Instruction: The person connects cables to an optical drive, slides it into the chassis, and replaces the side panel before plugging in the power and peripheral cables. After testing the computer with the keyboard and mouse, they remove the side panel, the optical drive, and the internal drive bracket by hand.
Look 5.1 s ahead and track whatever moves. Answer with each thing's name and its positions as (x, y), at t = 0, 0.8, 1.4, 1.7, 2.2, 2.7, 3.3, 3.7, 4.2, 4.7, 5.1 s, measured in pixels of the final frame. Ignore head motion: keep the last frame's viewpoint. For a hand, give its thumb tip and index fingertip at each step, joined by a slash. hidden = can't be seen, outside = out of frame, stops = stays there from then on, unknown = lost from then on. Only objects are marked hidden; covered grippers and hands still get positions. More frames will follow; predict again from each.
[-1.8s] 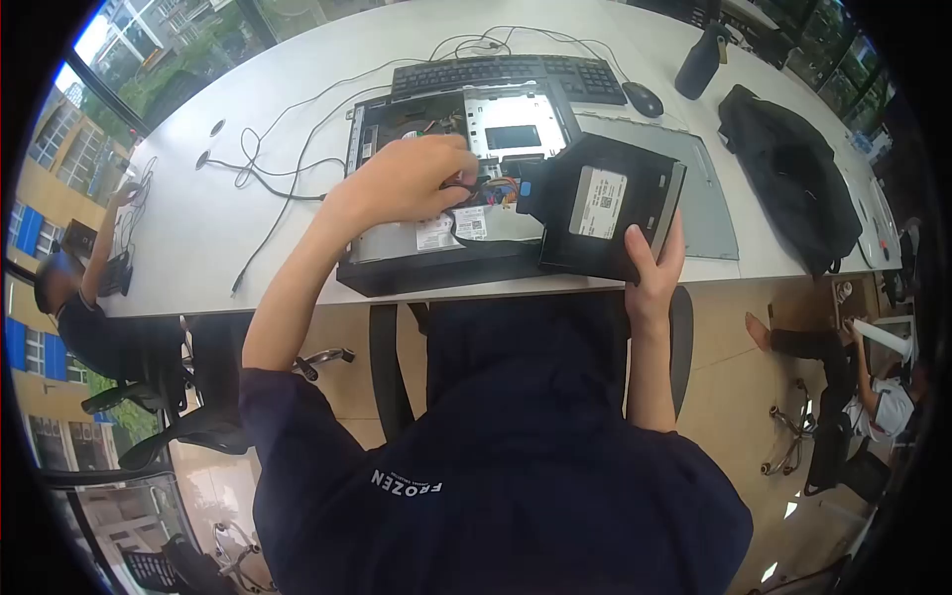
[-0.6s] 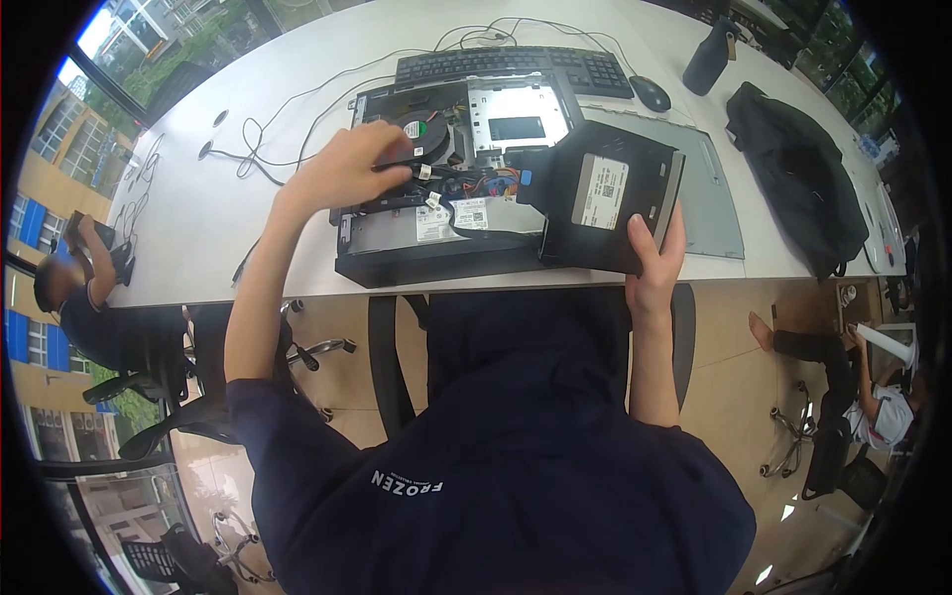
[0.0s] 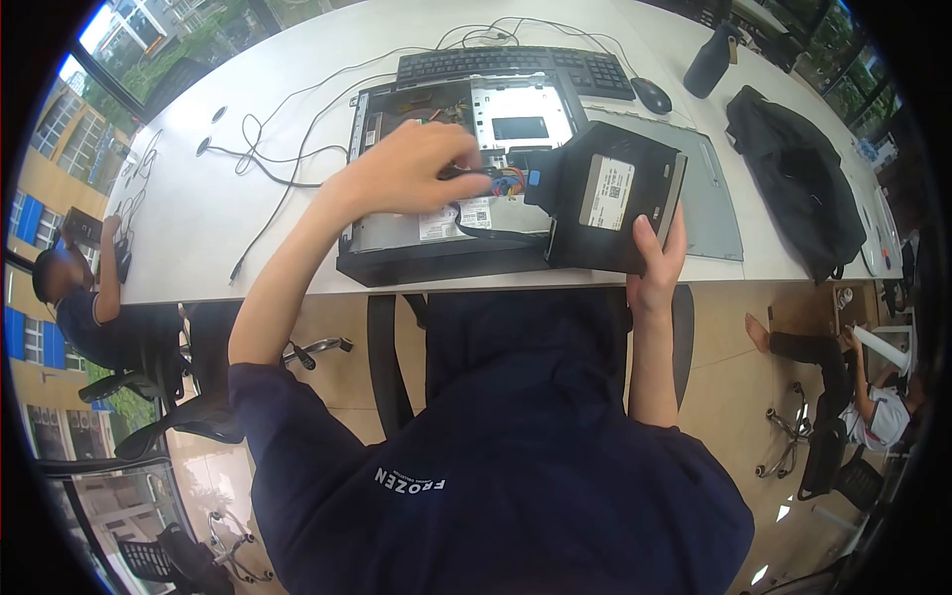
black optical drive with white label: (613, 196) (612, 197) (612, 197) (613, 199) (613, 198) (611, 199) (611, 199) (611, 199) (613, 198) (614, 192) (634, 165)
black data cable with white tag: (458, 217) (458, 217) (458, 217) (458, 217) (458, 217) (458, 217) (458, 217) (458, 217) (458, 217) (461, 214) (538, 175)
left hand: (480, 179)/(462, 173) (488, 155)/(472, 177) (501, 170)/(478, 168) (511, 179)/(482, 180) (498, 172)/(496, 165) (453, 163)/(453, 163) (440, 189)/(452, 192) (451, 168)/(439, 165) (445, 162)/(430, 176) (482, 180)/(478, 181) (548, 160)/(543, 153)

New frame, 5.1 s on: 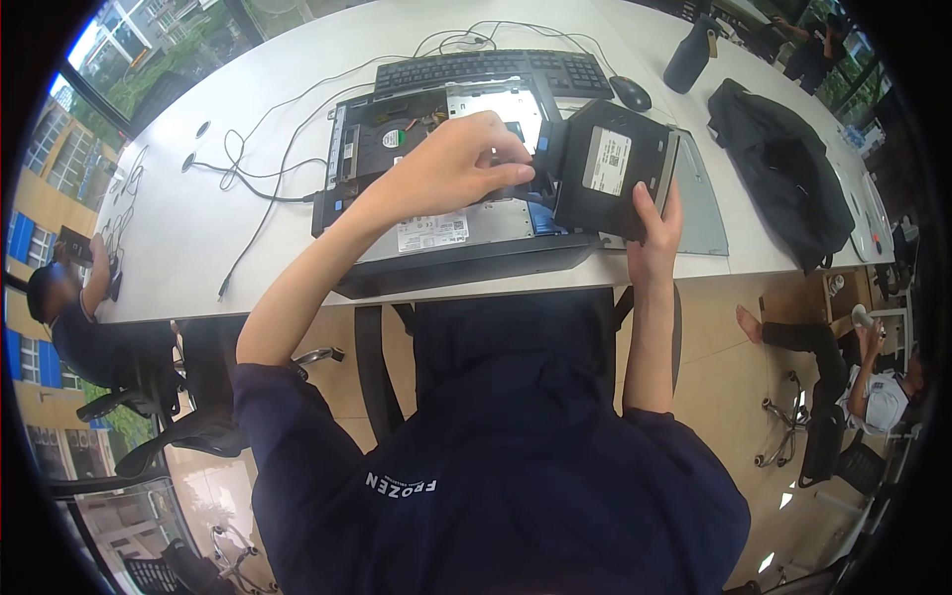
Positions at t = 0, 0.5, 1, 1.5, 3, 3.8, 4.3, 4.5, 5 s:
black optical drive with white label: (611, 167) (591, 152) (554, 149) (542, 158) (524, 92) (494, 104) (493, 112) (497, 114) (502, 113)
black data cable with white tag: (513, 181) (498, 198) (494, 211) (489, 227) (453, 136) (428, 176) stops
left hand: (521, 167)/(517, 159) (495, 185)/(489, 176) (491, 188)/(469, 181) (497, 201)/(470, 172) (447, 152)/(436, 142) (454, 138)/(437, 95) (494, 152)/(472, 83) (498, 155)/(475, 87) (512, 148)/(487, 86)
right hand: (639, 183)/(645, 158) (622, 165)/(631, 135) (598, 150)/(612, 116) (585, 151)/(595, 116) (565, 81)/(581, 68) (524, 108)/(548, 84) (536, 107)/(541, 88) (544, 106)/(546, 84) (526, 118)/(544, 93)

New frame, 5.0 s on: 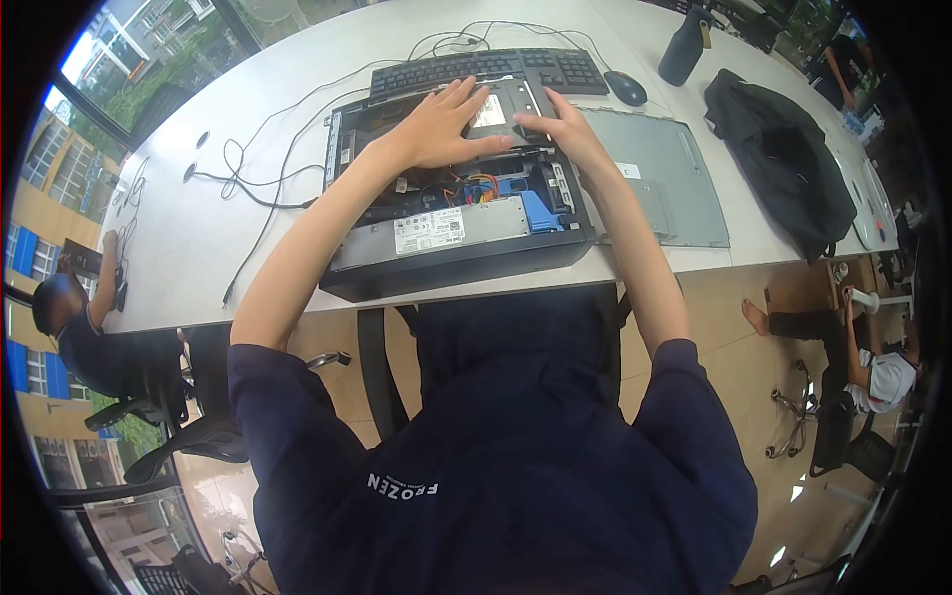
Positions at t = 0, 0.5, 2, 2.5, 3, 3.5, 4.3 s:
black data cable with white tag: (424, 178) (424, 178) (416, 175) (411, 175) (391, 197) (413, 176) (413, 176)
left hand: (506, 147)/(479, 87) (513, 147)/(485, 88) (327, 266)/(331, 219) (330, 264)/(331, 220) (333, 262)/(336, 223) (334, 265)/(335, 223) (338, 263)/(343, 233)
right hand: (518, 116)/(536, 91) (527, 109)/(539, 88) (429, 191)/(418, 173) (425, 193)/(419, 183) (400, 219)/(395, 214) (459, 165)/(419, 123) (694, 161)/(709, 148)

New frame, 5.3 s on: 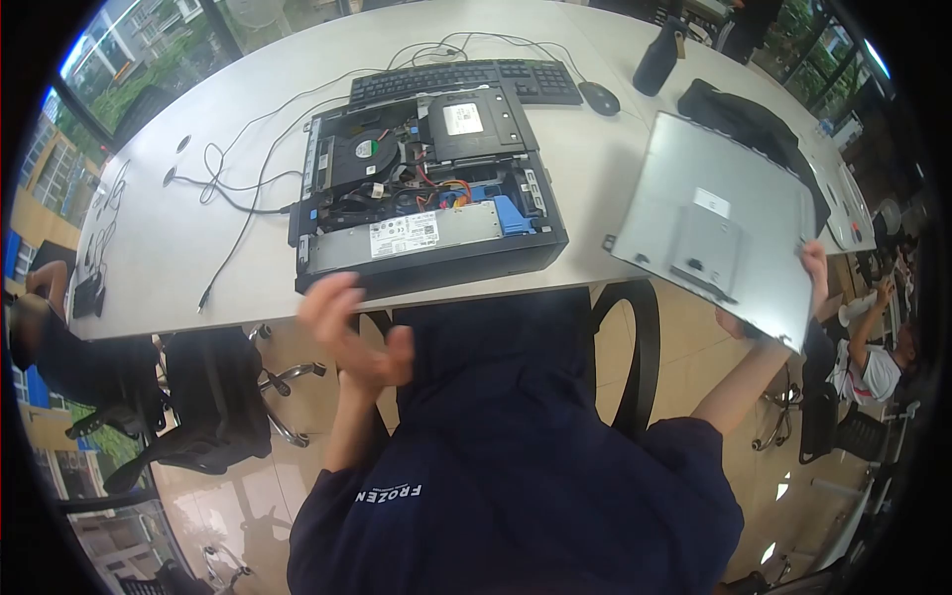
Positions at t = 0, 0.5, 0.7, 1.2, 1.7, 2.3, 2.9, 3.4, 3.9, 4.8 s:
black and grey metal side panel: (717, 226) (583, 258) (512, 229) (389, 61) (381, 128) (390, 136) (385, 140) (386, 142) (400, 152) (378, 145)
left hand: (405, 325)/(352, 288) (494, 290)/(479, 271) (398, 230)/(363, 215) (224, 96)/(222, 92) (258, 86)/(260, 105) (267, 89)/(275, 102) (261, 98)/(274, 105) (266, 97)/(280, 107) (297, 107)/(310, 122) (229, 121)/(254, 106)
right hand: (805, 258)/(802, 251) (729, 253)/(719, 251) (703, 197)/(679, 182) (594, 96)/(612, 57) (535, 65)/(522, 57) (517, 77)/(507, 73) (510, 74)/(500, 72) (507, 78)/(496, 76) (492, 91)/(487, 102) (525, 88)/(514, 81)

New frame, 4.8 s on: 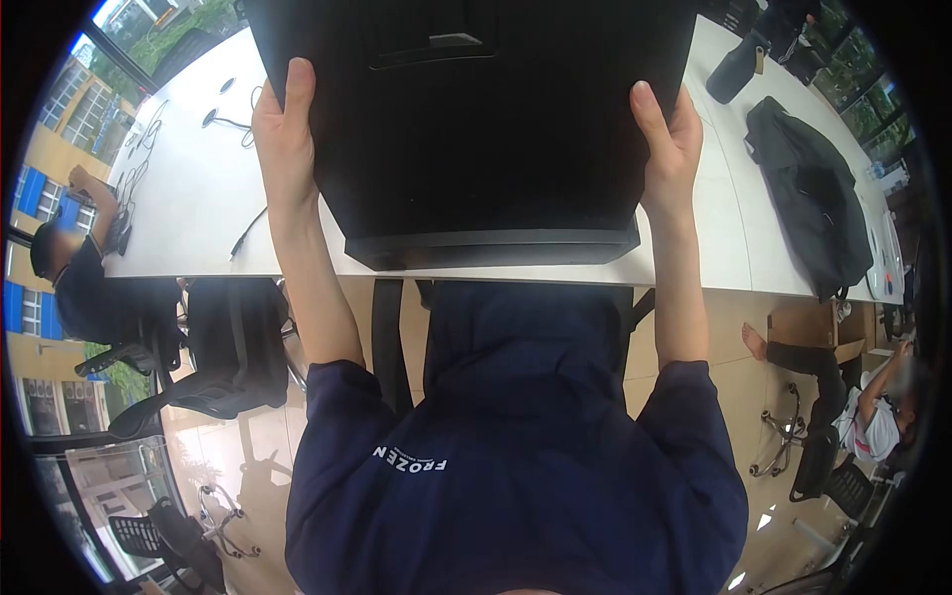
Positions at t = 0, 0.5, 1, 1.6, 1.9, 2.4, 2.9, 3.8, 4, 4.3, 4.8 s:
black and grey metal side panel: (479, 113) (477, 113) (481, 113) (484, 127) (483, 115) (484, 119) (486, 137) stops
left hand: (294, 61)/(323, 48) (298, 63)/(325, 49) (346, 50)/(362, 56) (371, 65)/(383, 80) (357, 58)/(373, 72) (382, 16)/outside (420, 52)/(400, 45) (426, 47)/(402, 62) (434, 45)/(413, 61) stops
right hand: (639, 84)/(622, 71) (640, 85)/(625, 68) (607, 71)/(592, 70) (579, 21)/(580, 17) outside (572, 0)/outside (561, 49)/(564, 43) (530, 49)/(539, 54) (509, 42)/(530, 57) (511, 46)/(530, 63) (510, 50)/(530, 62)

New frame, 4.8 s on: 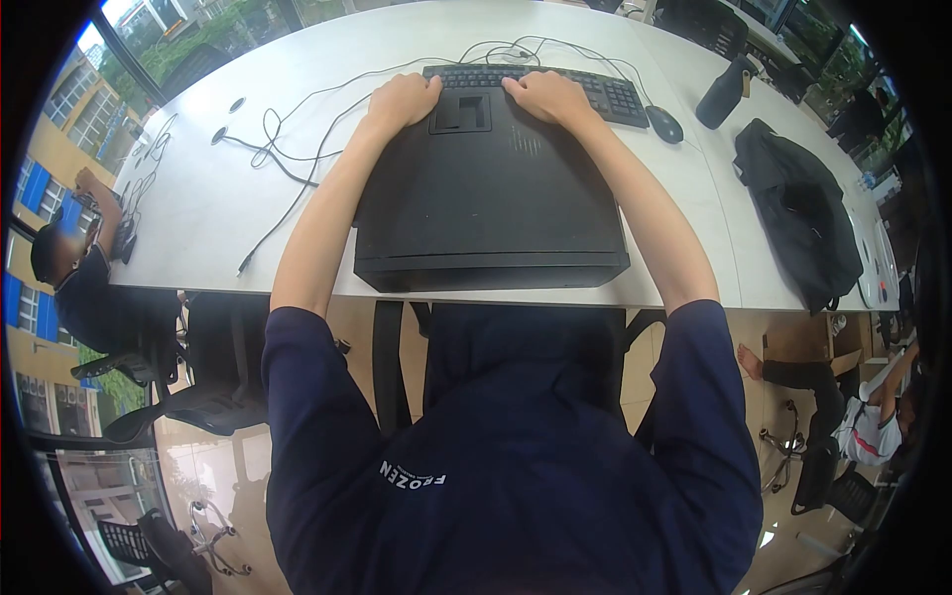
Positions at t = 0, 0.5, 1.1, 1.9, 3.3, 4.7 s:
left hand: (437, 79)/(417, 95) (443, 82)/(425, 96) (439, 79)/(421, 90) (470, 95)/(436, 109) (401, 105)/(386, 105) (360, 118)/(345, 110)
right hand: (508, 84)/(527, 95) (507, 82)/(526, 93) (509, 76)/(523, 88) (483, 92)/(524, 103) (561, 96)/(552, 104) (566, 75)/(572, 75)

